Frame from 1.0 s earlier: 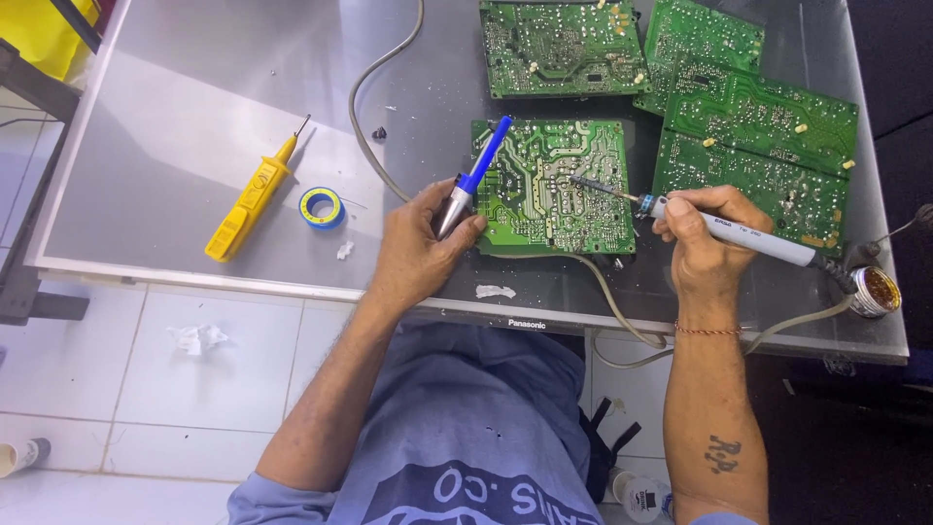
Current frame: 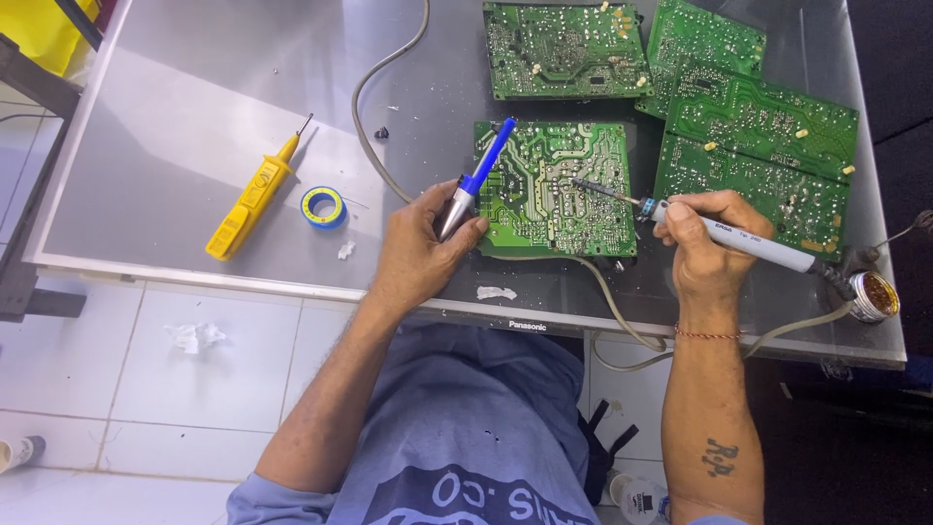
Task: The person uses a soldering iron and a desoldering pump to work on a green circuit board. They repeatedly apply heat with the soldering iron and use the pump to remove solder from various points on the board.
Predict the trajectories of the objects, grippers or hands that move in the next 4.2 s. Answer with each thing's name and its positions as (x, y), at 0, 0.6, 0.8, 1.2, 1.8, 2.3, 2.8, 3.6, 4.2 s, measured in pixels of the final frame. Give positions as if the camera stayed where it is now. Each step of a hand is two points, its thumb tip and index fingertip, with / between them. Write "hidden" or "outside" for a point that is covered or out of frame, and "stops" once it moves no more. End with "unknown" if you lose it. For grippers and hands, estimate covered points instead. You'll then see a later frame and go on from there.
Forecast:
grey soldering iron: (706, 229) (708, 228) (707, 228) (710, 229) (708, 230) (717, 228) (735, 222) (774, 190) (740, 181)
blue and silver desoldering pump: (469, 185) (470, 186) (470, 186) (470, 186) (470, 185) (470, 185) (412, 291) (476, 91) (516, 50)
left hand: (487, 221)/(476, 189) (487, 222)/(476, 193) (488, 220)/(475, 193) (488, 222)/(475, 194) (488, 222)/(475, 193) (487, 220)/(476, 191) (483, 328)/(456, 342) (584, 142)/(582, 124) (514, 22)/(536, 35)
right hand: (676, 204)/(673, 203) (676, 204)/(673, 202) (675, 202)/(673, 204) (680, 203)/(677, 203) (678, 205)/(676, 205) (689, 204)/(687, 203) (714, 197)/(712, 198) (755, 164)/(753, 167) (721, 159)/(719, 168)

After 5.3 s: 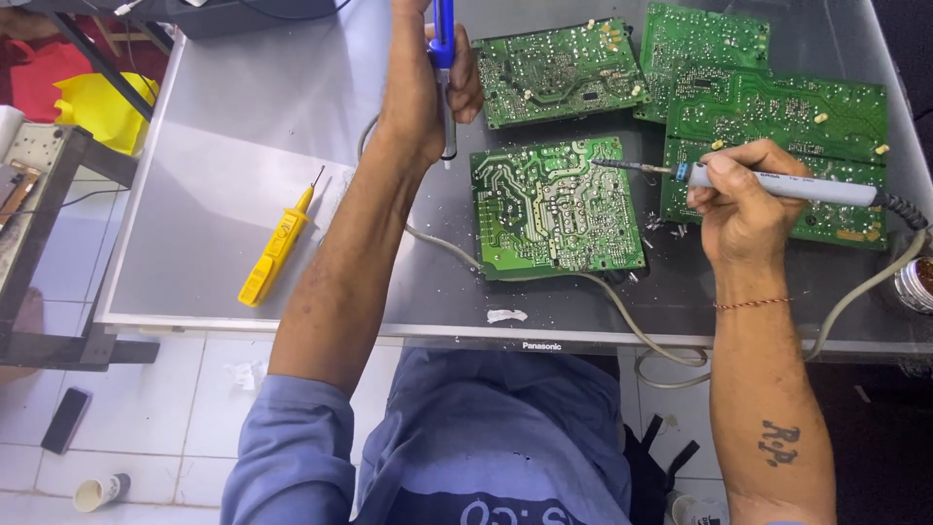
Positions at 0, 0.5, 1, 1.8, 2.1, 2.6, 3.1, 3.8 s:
grey soldering iron: (742, 179) (741, 181) (737, 181) (735, 181) (735, 182) (733, 181) (736, 182) (722, 193)
blue and silver desoldering pump: (443, 55) (450, 56) (479, 72) (493, 81) (482, 84) (497, 79) (490, 78) (493, 111)
left hand: outside/(454, 77) (442, 29)/(442, 32) (489, 36)/(493, 29) (444, 34)/(530, 52) (450, 33)/(517, 89) (477, 42)/(532, 66) (468, 48)/(509, 57) (497, 84)/(525, 113)
right hand: (715, 160)/(715, 166) (715, 160)/(712, 164) (714, 160)/(710, 167) (711, 163)/(712, 168) (712, 164)/(709, 168) (708, 165)/(709, 167) (712, 164)/(709, 170) (696, 182)/(696, 173)

